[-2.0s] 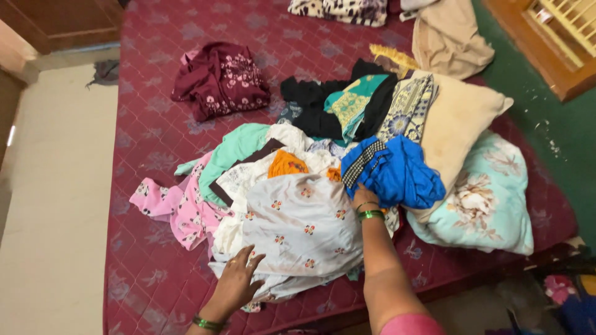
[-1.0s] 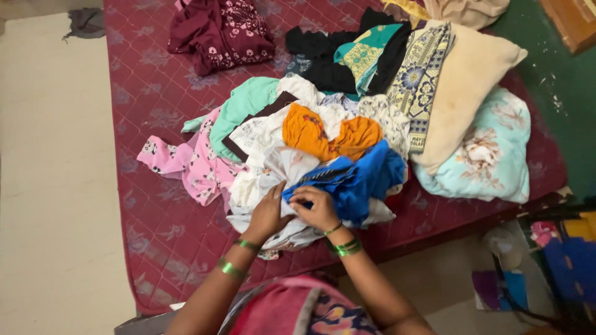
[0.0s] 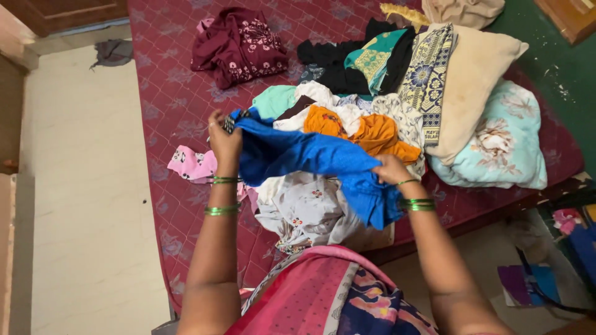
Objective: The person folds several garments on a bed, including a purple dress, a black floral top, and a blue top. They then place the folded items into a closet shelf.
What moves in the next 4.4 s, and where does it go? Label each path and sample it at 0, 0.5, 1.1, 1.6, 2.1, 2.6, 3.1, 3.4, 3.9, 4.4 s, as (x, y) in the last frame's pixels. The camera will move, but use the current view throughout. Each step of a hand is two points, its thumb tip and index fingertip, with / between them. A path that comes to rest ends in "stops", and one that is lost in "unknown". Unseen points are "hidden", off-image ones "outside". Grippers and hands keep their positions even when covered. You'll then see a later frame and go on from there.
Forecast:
blue top with black patterned trim: (312, 156) (298, 185) (298, 182) (269, 164) (306, 106) (302, 157) (315, 166) (334, 165) (406, 172) (344, 198)
left hand: (241, 126)/(225, 111) (315, 170)/(311, 175) (309, 152)/(314, 152) (218, 105)/(224, 114) (259, 76)/(248, 80) (205, 135)/(215, 140) (328, 186)/(336, 182) (329, 186)/(326, 160) (312, 145)/(317, 135) (346, 161)/(338, 164)
right hand: (368, 168)/(369, 168) (353, 162)/(352, 158) (318, 195)/(319, 173) (361, 169)/(365, 163) (325, 198)/(318, 170) (383, 162)/(395, 144) (330, 199)/(338, 169) (375, 167)/(389, 141) (448, 172)/(466, 146) (401, 178)/(412, 149)

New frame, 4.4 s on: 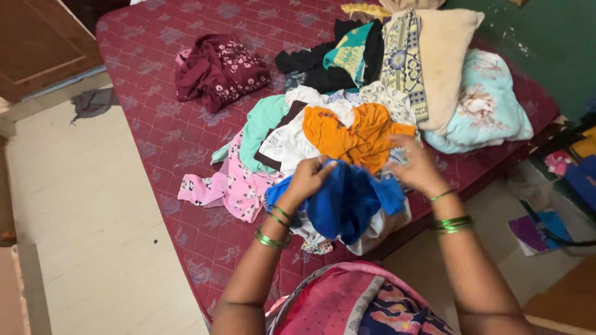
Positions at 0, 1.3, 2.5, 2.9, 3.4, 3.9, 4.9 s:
blue top with black patterned trim: (340, 199) (336, 177) (360, 174) (337, 170) (281, 175) (287, 160) (318, 67)
left hand: (334, 164)/(327, 169) (255, 180)/(257, 176) (343, 200)/(345, 188) (280, 176)/(276, 173) (163, 164)/(167, 163) (119, 165)/(119, 165) (144, 83)/(146, 75)
right hand: (387, 167)/(390, 139) (403, 107)/(403, 103) (385, 109)/(385, 104) (380, 105)/(384, 100) (402, 121)/(395, 114) (454, 95)/(447, 80) (491, 27)/(478, 8)

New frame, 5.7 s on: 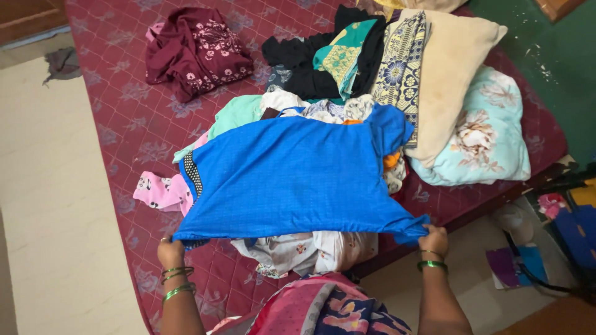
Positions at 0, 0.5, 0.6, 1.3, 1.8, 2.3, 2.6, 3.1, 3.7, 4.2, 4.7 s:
blue top with black patterned trim: (293, 179) (287, 183) (287, 182) (291, 184) (271, 221) (269, 210) (279, 213) (289, 155) (296, 156) (281, 147) (251, 156)
left hand: (176, 230)/(172, 228) (176, 239)/(172, 233) (176, 239)/(172, 233) (146, 230)/(146, 223) (52, 217)/(54, 210) (110, 183)/(114, 176) (139, 165)/(148, 169) (209, 164)/(196, 172) (241, 189)/(250, 199) (217, 186)/(220, 190) (172, 182)/(180, 181)
right hand: (423, 230)/(423, 219) (435, 216)/(434, 210) (436, 213)/(436, 208) (464, 204)/(473, 199) (489, 161)/(501, 155) (423, 131)/(426, 128) (419, 122)/(423, 116) (392, 148)/(395, 148) (381, 173)/(366, 187) (404, 165)/(397, 162) (397, 155)/(392, 148)

